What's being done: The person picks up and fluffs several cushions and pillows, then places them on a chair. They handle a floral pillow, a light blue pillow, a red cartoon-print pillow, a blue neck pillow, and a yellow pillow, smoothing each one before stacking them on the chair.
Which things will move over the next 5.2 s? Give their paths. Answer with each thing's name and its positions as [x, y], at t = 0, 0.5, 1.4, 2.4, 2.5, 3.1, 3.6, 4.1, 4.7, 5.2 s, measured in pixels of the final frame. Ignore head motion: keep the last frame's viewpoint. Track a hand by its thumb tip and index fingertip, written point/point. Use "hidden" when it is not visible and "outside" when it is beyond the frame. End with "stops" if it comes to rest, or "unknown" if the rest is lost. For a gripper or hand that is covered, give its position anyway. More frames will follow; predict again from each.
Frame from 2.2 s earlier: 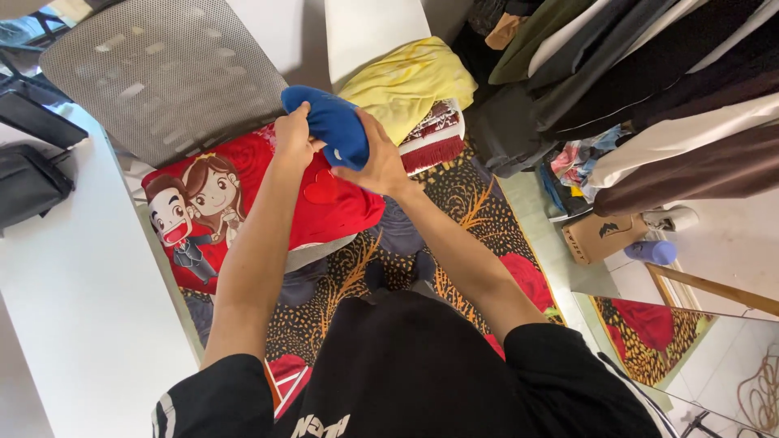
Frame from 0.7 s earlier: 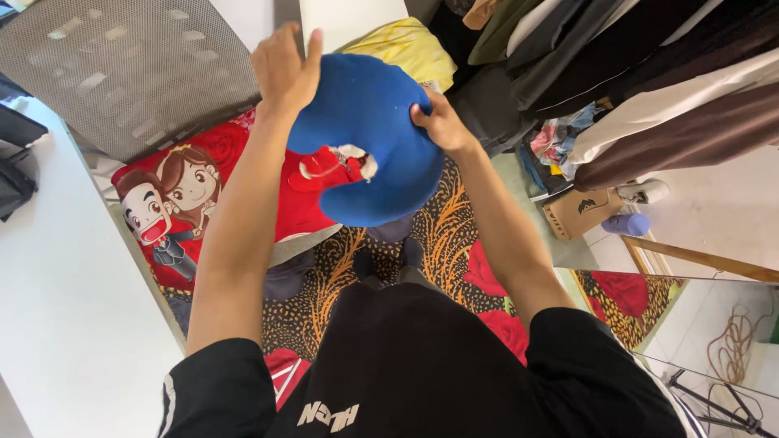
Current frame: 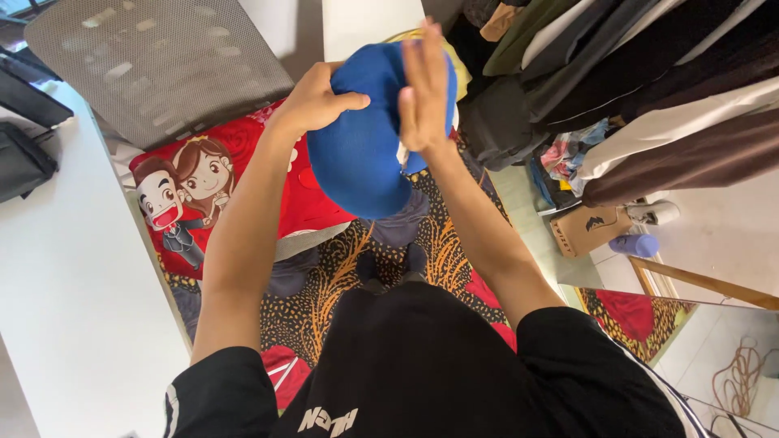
blue neck pillow: [369, 129] [335, 123] [322, 92] [346, 110] [352, 110] [369, 129] [380, 123] [337, 51] outside outside
yellow pillow: [455, 68] [455, 68] [455, 68] [455, 68] [455, 68] [455, 68] [455, 68] [455, 68] [455, 68] [384, 79]
left hand: [362, 103]/[361, 88] [332, 93]/[330, 82] [258, 16]/[305, 34] [329, 108]/[313, 58] [335, 110]/[321, 59] [316, 127]/[307, 86] [328, 106]/[327, 107] [301, 82]/[303, 88] [255, 87]/[262, 95] [252, 102]/[259, 107]
right hand: [407, 88]/[415, 38] [427, 85]/[451, 35] [380, 136]/[376, 105] [430, 33]/[447, 0] [450, 43]/[461, 6] [459, 109]/[412, 107] [429, 108]/[410, 115] [398, 113]/[398, 119] [407, 87]/[403, 101] [403, 64]/[394, 68]

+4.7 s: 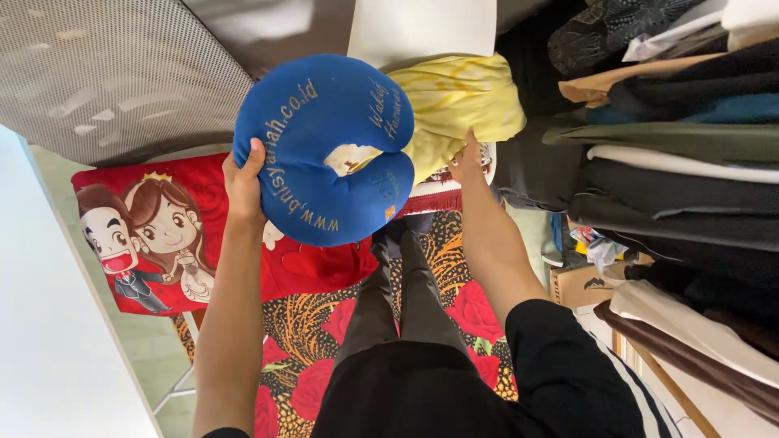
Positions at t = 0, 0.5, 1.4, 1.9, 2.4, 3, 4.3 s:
blue neck pillow: [319, 146] [338, 147] [482, 196] [477, 192] stops
yellow pillow: [453, 103] [443, 107] [612, 237] [567, 245] [549, 237] [513, 277] [335, 334]
left hand: [256, 140]/[268, 137] [250, 151]/[262, 144] [403, 188]/[416, 175] [437, 182]/[426, 187] [488, 190]/[494, 184] [512, 222]/[504, 214] [275, 250]/[273, 255]
right hand: [468, 125]/[457, 132] [474, 99]/[462, 94] [687, 272]/[678, 252] [635, 276]/[627, 254] [618, 265]/[606, 240] [544, 313]/[545, 279] [386, 341]/[414, 295]

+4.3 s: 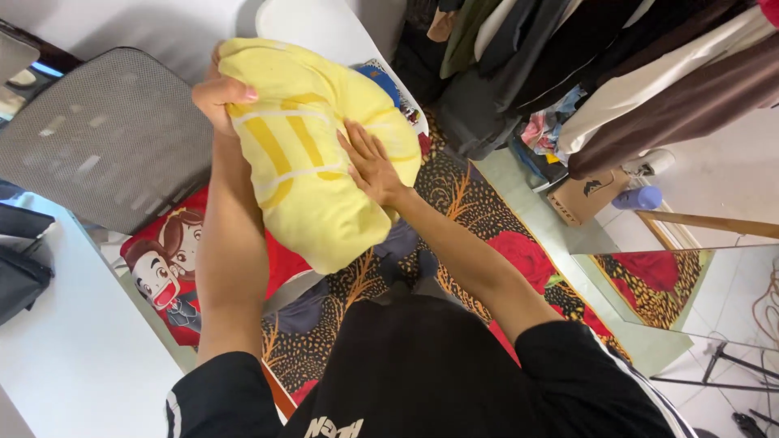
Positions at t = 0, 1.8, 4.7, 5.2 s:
yellow pillow: [319, 148] [499, 96] [377, 142] [440, 174]
left hand: [252, 84]/[251, 79] [384, 125]/[389, 122] [334, 49]/[303, 17] [408, 156]/[403, 136]
right hand: [360, 159]/[356, 119] [498, 79]/[478, 68] [407, 123]/[388, 124] [463, 133]/[442, 128]

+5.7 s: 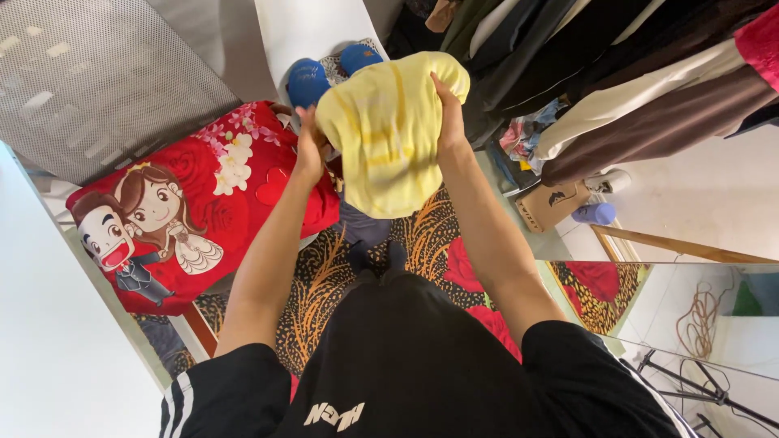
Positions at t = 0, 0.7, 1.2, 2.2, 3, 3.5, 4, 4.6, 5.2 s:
yellow pillow: [389, 131] [382, 144] [351, 158] [343, 147] [396, 117] [377, 111] [372, 77] [333, 81] [335, 85]
left hand: [306, 107]/[336, 99] [355, 94]/[361, 96] [307, 95]/[307, 93] [333, 74]/[317, 65] [290, 177]/[308, 182] [313, 172]/[363, 157] [295, 128]/[307, 108] [300, 127]/[298, 107] [307, 126]/[287, 142]
right hand: [433, 79]/[407, 77] [451, 62]/[465, 78] [352, 33]/[336, 40] [361, 127]/[357, 94] [450, 51]/[443, 32] [439, 51]/[404, 45] [463, 42]/[461, 28] [403, 78]/[408, 49] [396, 88]/[398, 66]

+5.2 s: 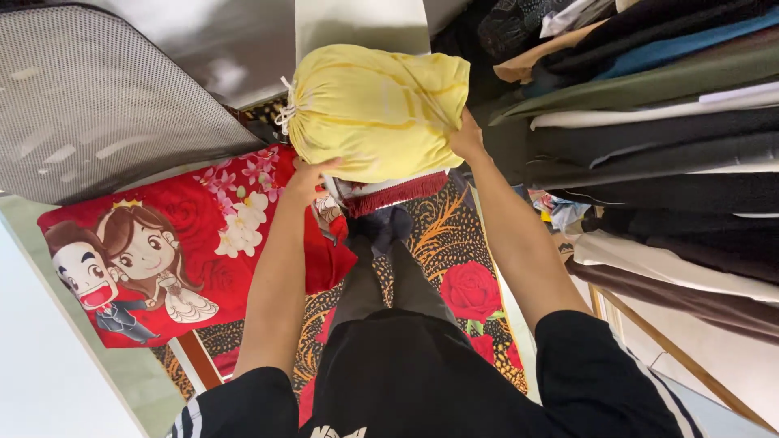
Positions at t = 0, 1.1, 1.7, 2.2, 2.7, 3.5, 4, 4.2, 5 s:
yellow pillow: [377, 112] [383, 110] [391, 111] [369, 101] [361, 104] stops
left hand: [332, 155]/[304, 155] [335, 149]/[325, 148] [351, 135]/[324, 119] [315, 144]/[293, 140] [344, 121]/[327, 99] [338, 138]/[325, 112] [334, 145]/[323, 118] [330, 149]/[324, 123] [343, 143]/[316, 112]
right hand: [447, 127]/[457, 99] [454, 118]/[458, 111] [420, 129]/[437, 115] [406, 117]/[438, 85] [350, 152]/[348, 117] [365, 121]/[373, 85] [395, 112]/[409, 80] [343, 135]/[332, 104] [344, 146]/[358, 110]

